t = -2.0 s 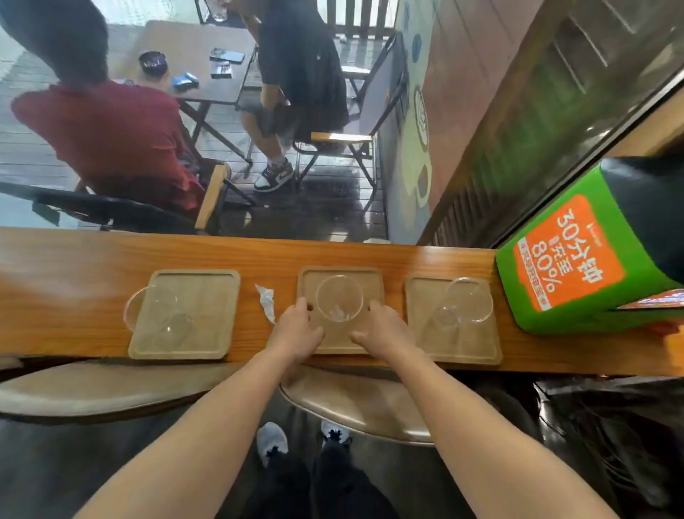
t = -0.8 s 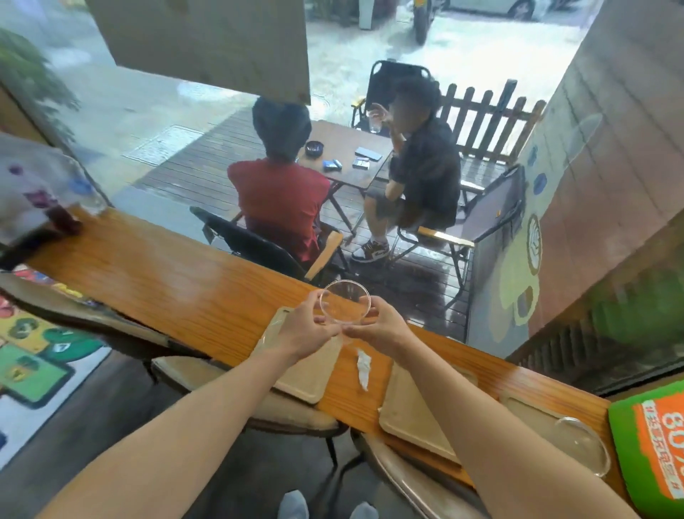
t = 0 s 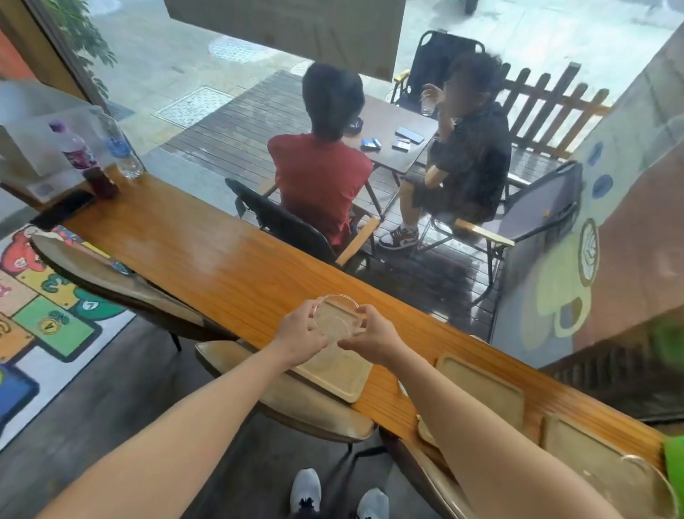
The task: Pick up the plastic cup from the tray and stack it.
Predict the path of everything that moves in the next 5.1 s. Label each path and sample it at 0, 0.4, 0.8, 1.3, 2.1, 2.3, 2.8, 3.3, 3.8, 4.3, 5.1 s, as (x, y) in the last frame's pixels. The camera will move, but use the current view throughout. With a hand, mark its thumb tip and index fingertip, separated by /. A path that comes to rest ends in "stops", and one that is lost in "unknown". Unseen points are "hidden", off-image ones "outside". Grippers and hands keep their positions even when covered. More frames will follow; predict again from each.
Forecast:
clear plastic cup: (337, 319) (334, 333) (333, 337) (332, 343) stops
clear plastic cup: (633, 489) (633, 489) (633, 489) (633, 489) (633, 489) (633, 489) (633, 489) (633, 479) (562, 397) (403, 309) (343, 321)
left hand: (334, 336)/(323, 304) (329, 344)/(326, 322) (323, 348)/(324, 327) (333, 319)/(333, 315) (558, 463)/(551, 451) (598, 485)/(590, 479) (602, 488)/(598, 477) (613, 496)/(618, 459) (550, 423)/(544, 388) (394, 331)/(390, 298) (336, 340)/(332, 308)
right hand: (335, 342)/(353, 311) (336, 353)/(350, 322) (338, 356)/(348, 327) (374, 335)/(383, 322) (582, 500)/(585, 502) outside outside (626, 505)/(653, 480) (549, 423)/(571, 395) (390, 332)/(415, 309) (333, 337)/(355, 317)

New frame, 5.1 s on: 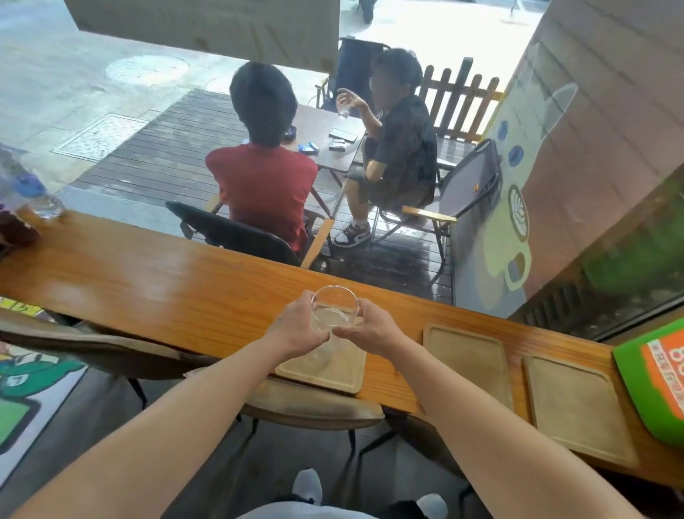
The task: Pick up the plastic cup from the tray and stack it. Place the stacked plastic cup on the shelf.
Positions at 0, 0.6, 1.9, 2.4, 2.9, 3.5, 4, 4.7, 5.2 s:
clear plastic cup: (324, 345) (324, 345) (352, 317) (495, 343) outside outside outside outside outside
clear plastic cup: (335, 311) (328, 332) (352, 316) (495, 341) outside outside outside outside outside
clear plastic cup: (323, 349) (323, 349) (351, 320) (492, 345) outside outside outside outside outside
left hand: (332, 331)/(320, 302) (326, 351)/(319, 319) (356, 343)/(348, 308) (488, 382)/(491, 333) outside outside outside outside outside
right hand: (330, 328)/(345, 306) (328, 354)/(339, 334) (341, 338)/(358, 311) (474, 366)/(501, 338) outside outside outside outside outside

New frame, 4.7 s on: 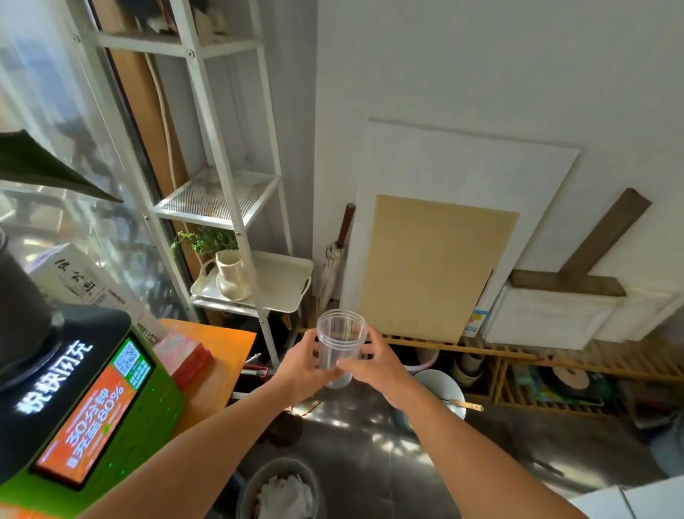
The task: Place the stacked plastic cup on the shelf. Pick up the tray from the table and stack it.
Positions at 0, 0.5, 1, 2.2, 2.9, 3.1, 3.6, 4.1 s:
clear plastic cup: (340, 344) (320, 281) (328, 246) (282, 271) (277, 275) (277, 275) (277, 275) hidden
clear plastic cup: (341, 339) (321, 277) (327, 243) (282, 270) (276, 274) (276, 274) (276, 274) hidden
clear plastic cup: (340, 349) (321, 284) (329, 248) (282, 273) (277, 277) (277, 277) (277, 277) hidden
left hand: (350, 370)/(332, 333) (329, 298)/(312, 280) (342, 252)/(319, 245) (290, 276)/(269, 268) (295, 270)/(290, 269) (295, 269)/(291, 273) (307, 349)/(306, 349) outside
right hand: (333, 364)/(348, 331) (317, 294)/(325, 273) (335, 256)/(332, 239) (291, 278)/(286, 262) (309, 258)/(308, 261) (313, 261)/(311, 264) (319, 325)/(317, 325) outside

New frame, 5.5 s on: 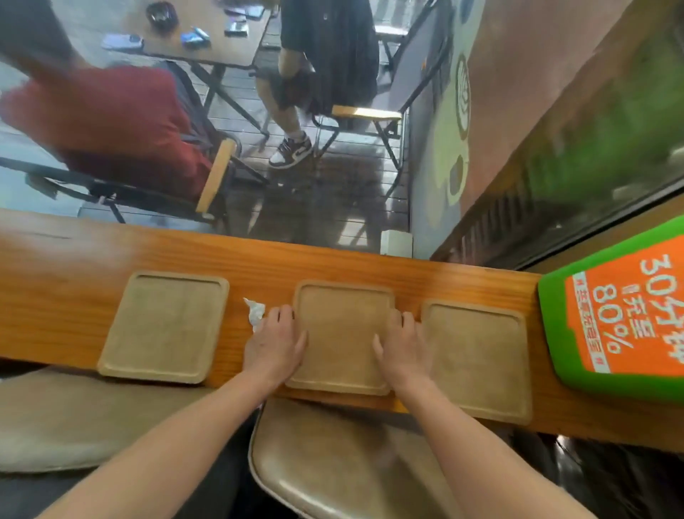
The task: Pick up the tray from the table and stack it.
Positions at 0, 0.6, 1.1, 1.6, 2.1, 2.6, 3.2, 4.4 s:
square wooden tray: (341, 337) (340, 339) (333, 344) (315, 333) (239, 328) (163, 322) stops
left hand: (307, 326)/(294, 319) (307, 327)/(288, 315) (302, 330)/(284, 316) (280, 312)/(265, 304) (198, 307)/(190, 302) (118, 307)/(115, 303) (123, 309)/(118, 305) (449, 373)/(446, 370)
right hand: (375, 334)/(388, 315) (371, 330)/(399, 323) (374, 329)/(391, 334) (360, 316)/(377, 321) (284, 308)/(305, 309) (194, 303)/(228, 307) (189, 305)/(226, 305) (493, 386)/(492, 392)

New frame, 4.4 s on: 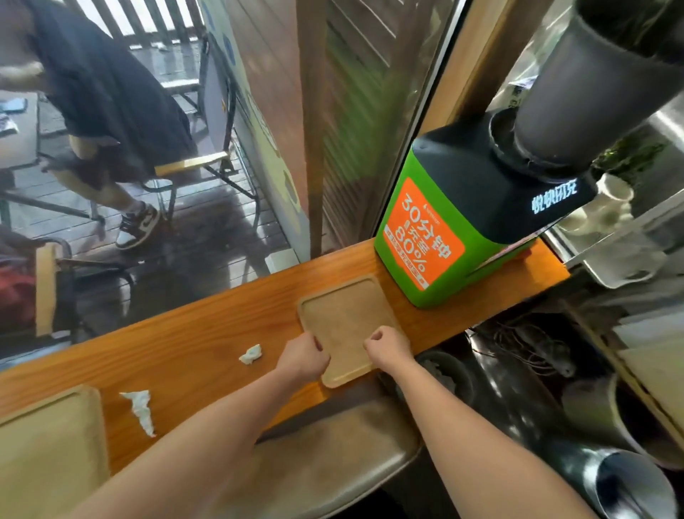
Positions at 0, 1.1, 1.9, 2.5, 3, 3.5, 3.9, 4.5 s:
square wooden tray: (45, 455) (45, 455) (45, 455) (45, 455) (45, 455) (45, 455) (44, 472) (32, 465)
square wooden tray: (352, 329) (322, 348) (83, 433) (24, 470) (25, 471) (24, 475) (30, 472) (14, 468)
square wooden tray: (48, 459) (48, 459) (48, 459) (48, 459) (48, 459) (48, 459) (47, 476) (34, 469)
left hand: (328, 350)/(327, 349) (304, 347)/(271, 345) (43, 448)/(11, 451) outside outside outside outside outside
right hand: (366, 341)/(370, 345) (349, 332)/(368, 333) (115, 405)/(157, 387) (50, 455)/(101, 431) (42, 470)/(98, 438) (44, 474)/(100, 445) (44, 467)/(109, 440) (41, 465)/(85, 440)

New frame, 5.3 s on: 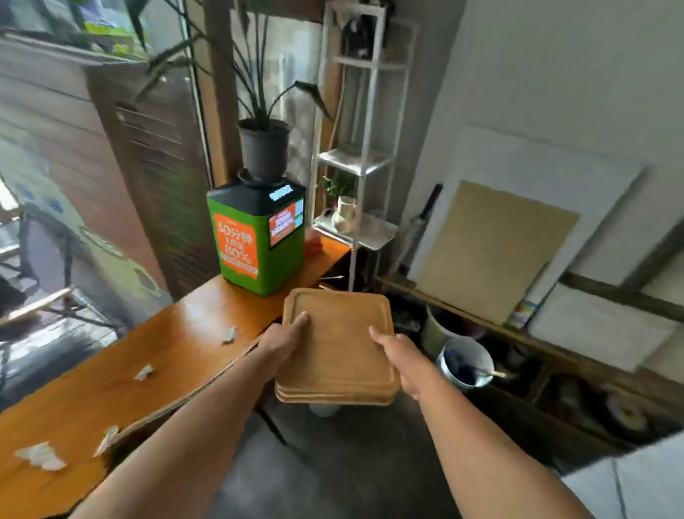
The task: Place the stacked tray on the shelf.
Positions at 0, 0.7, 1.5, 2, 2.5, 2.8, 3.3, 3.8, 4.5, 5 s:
square wooden tray: (338, 348) (450, 307) (429, 228) (402, 198) (375, 174) (360, 175) (344, 179) (340, 181) (338, 171) (338, 171)
square wooden tray: (338, 341) (438, 323) (414, 245) (388, 212) (367, 184) (351, 185) (336, 185) (334, 185) (335, 169) (335, 169)
square wooden tray: (338, 354) (449, 309) (430, 228) (404, 198) (377, 174) (362, 175) (347, 178) (343, 181) (341, 172) (341, 172)
left hand: (305, 307)/(292, 331) (431, 272)/(419, 287) (415, 192)/(407, 212) (391, 166)/(382, 184) (367, 149)/(367, 160) (358, 154)/(357, 161) (347, 155)/(343, 160) (353, 158)/(350, 164) (385, 181)/(384, 185) (356, 290)/(349, 294)
right hand: (367, 325)/(372, 339) (478, 293)/(477, 305) (452, 204)/(451, 218) (424, 166)/(425, 180) (390, 143)/(392, 153) (375, 145)/(377, 153) (363, 148)/(364, 152) (364, 148)/(364, 154) (380, 181)/(380, 185) (359, 278)/(358, 278)

